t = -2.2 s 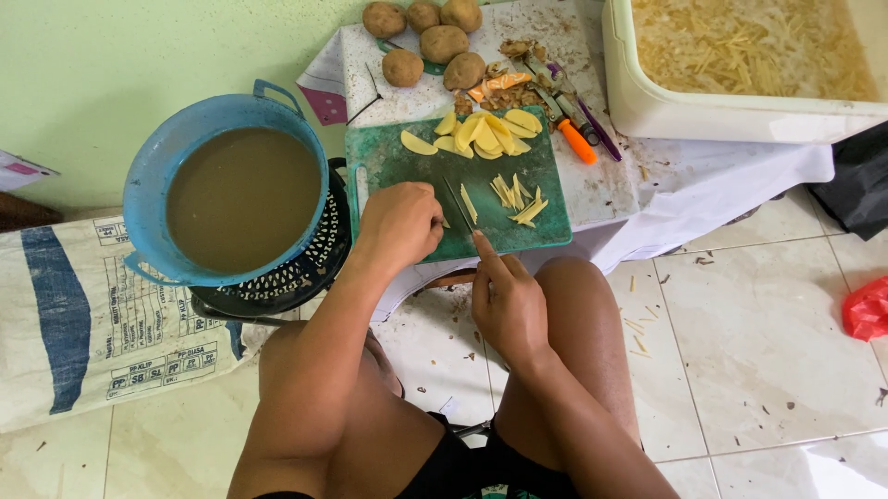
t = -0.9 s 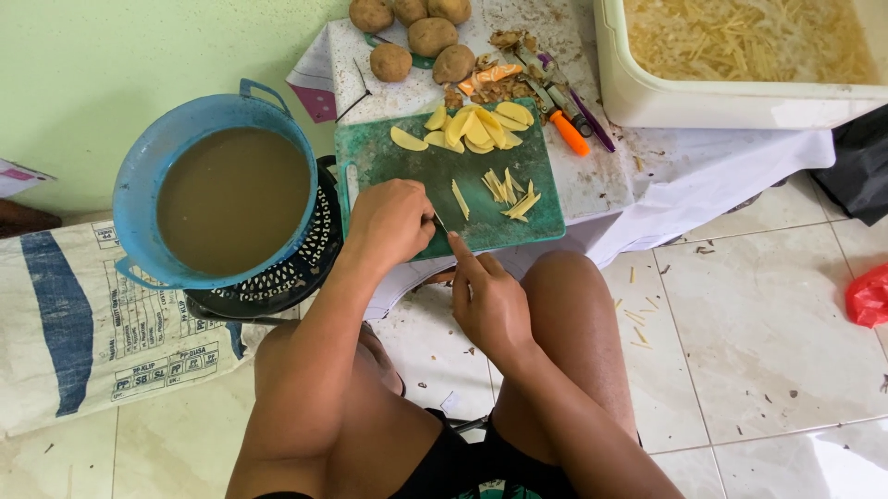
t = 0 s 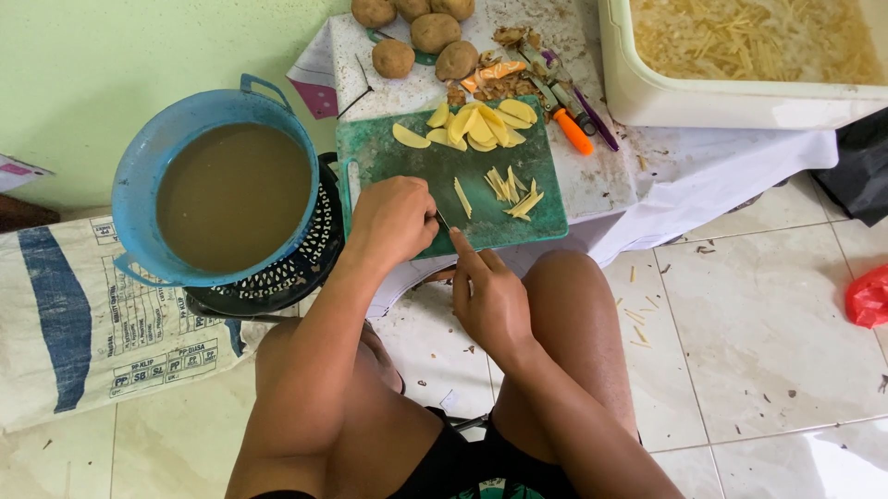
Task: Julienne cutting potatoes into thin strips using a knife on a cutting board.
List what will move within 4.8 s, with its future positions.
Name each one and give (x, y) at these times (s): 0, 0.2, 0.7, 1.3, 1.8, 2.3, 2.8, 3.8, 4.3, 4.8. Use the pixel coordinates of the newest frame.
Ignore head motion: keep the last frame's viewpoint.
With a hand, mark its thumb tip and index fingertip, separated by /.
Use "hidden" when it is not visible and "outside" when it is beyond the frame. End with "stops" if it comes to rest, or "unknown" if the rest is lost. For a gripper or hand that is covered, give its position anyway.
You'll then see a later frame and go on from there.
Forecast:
black-handled kitchen knife: (452, 233) (456, 232) (479, 227) (459, 238) (451, 233) stops
right hand: (467, 269)/(453, 229) (473, 272)/(458, 234) (492, 266)/(480, 229) (475, 274)/(460, 238) (466, 272)/(453, 233) stops

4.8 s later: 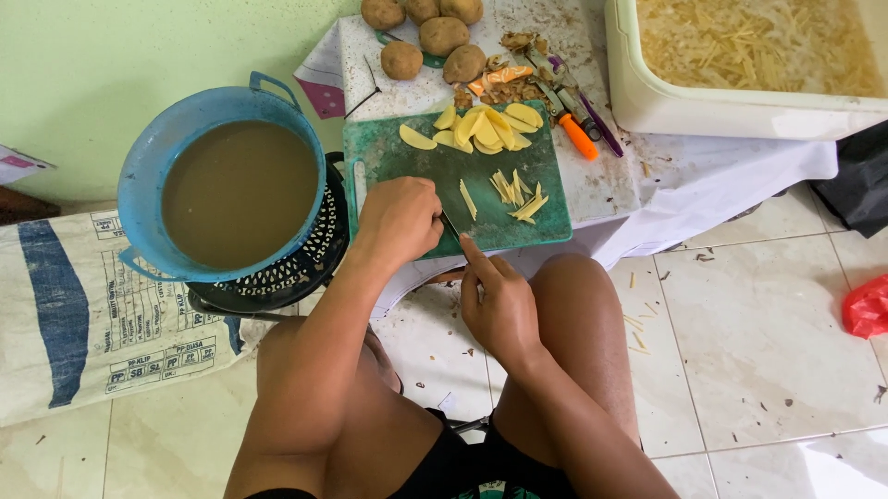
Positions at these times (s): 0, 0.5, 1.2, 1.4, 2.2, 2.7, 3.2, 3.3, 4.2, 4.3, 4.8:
black-handled kitchen knife: (458, 234) (462, 237) (469, 243) (463, 245) (516, 222) (517, 223) (511, 230) (517, 223) (628, 106) (593, 117) (543, 131)
small bunch of potato strips: (468, 200) (468, 200) (468, 200) (468, 200) (496, 198) (512, 197) (519, 192) (520, 191) hidden hidden hidden
left hand: (431, 209)/(414, 233) (437, 210)/(420, 231) (422, 207)/(415, 227) (399, 192)/(395, 214) (476, 212)/(495, 190) (494, 223)/(508, 197) (493, 221)/(523, 188) (475, 196)/(512, 161) (410, 146)/(412, 129) stops
right hand: (475, 272)/(461, 236) (477, 273)/(465, 237) (488, 280)/(473, 244) (481, 278)/(465, 247) (522, 260)/(515, 226) (524, 260)/(515, 226) (513, 259)/(513, 226) (526, 255)/(531, 220) (640, 138)/(620, 136) (607, 143)/(587, 146) (562, 152)/(543, 162)

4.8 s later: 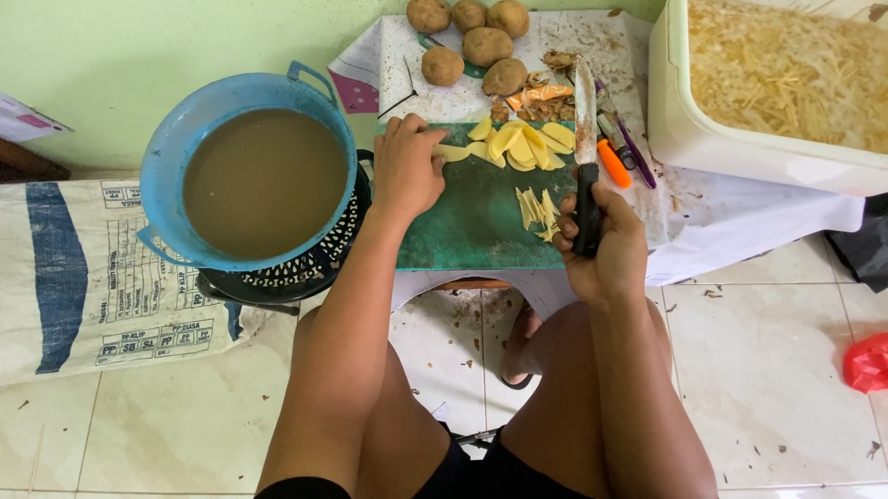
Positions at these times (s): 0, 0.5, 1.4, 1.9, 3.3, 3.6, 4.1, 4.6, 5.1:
black-handled kitchen knife: (587, 158) (585, 160) (571, 175) (505, 232) (480, 259) (478, 258) (478, 257) (476, 253) (473, 251)
half-moon potato slice: (450, 152) (460, 180) (454, 234) stops
left hand: (442, 155)/(444, 139) (444, 170)/(461, 175) (454, 213)/(456, 212) (449, 238)/(451, 232) (453, 239)/(454, 244) stops
right hand: (604, 182)/(582, 188) (604, 188)/(583, 191) (590, 205)/(578, 182) (516, 268)/(514, 235) (492, 304)/(480, 258) (491, 303)/(481, 257) (491, 302)/(481, 256) (489, 297)/(478, 252) (485, 294)/(475, 248)

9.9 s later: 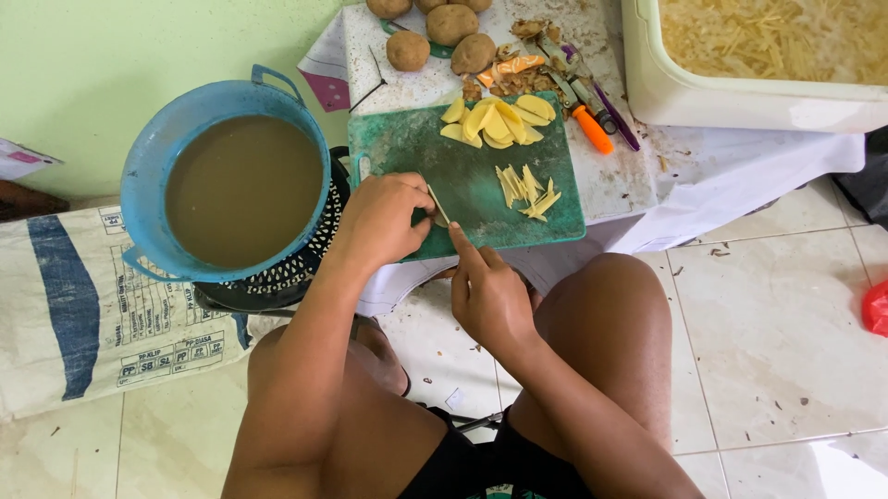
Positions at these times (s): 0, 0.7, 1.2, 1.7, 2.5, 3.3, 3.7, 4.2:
black-handled kitchen knife: (451, 226) (450, 227) (449, 225) (448, 225) (455, 233) (450, 229) (455, 231) (472, 223)
right hand: (466, 266)/(451, 223) (467, 269)/(451, 226) (467, 268)/(450, 223) (466, 267)/(450, 223) (475, 278)/(458, 237) (469, 274)/(452, 229) (475, 275)/(459, 231) (489, 266)/(473, 222)

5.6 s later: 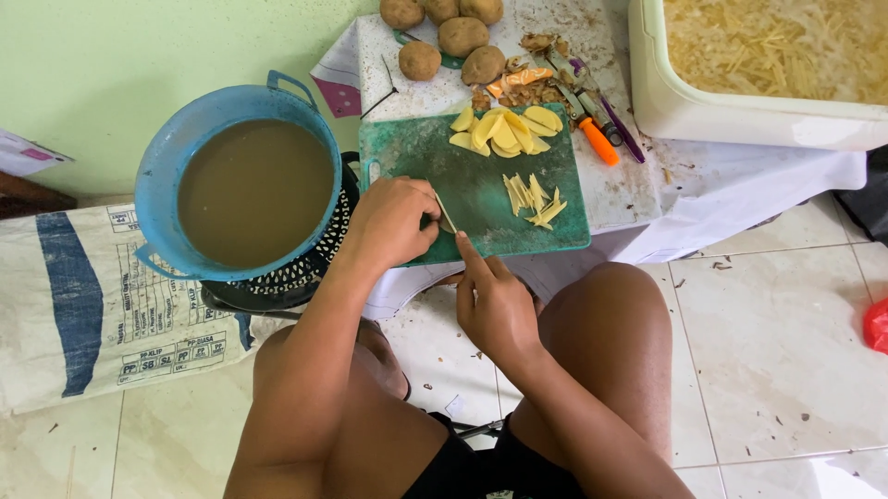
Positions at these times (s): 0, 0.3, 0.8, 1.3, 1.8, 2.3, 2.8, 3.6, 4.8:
black-handled kitchen knife: (458, 234) (456, 233) (458, 236) (458, 240) (459, 240) (459, 241) (459, 240) (458, 232) (479, 226)
left hand: (436, 221)/(433, 228) (435, 222)/(432, 229) (433, 222)/(432, 229) (434, 222)/(430, 230) (433, 221)/(428, 232) (434, 221)/(430, 229) (433, 220)/(430, 230) (433, 220)/(428, 231) (463, 232)/(481, 206)
right hand: (473, 278)/(459, 234) (470, 274)/(456, 232) (473, 280)/(458, 237) (474, 285)/(460, 239) (475, 285)/(461, 242) (477, 287)/(463, 243) (475, 286)/(460, 241) (474, 273)/(460, 230) (501, 267)/(476, 233)

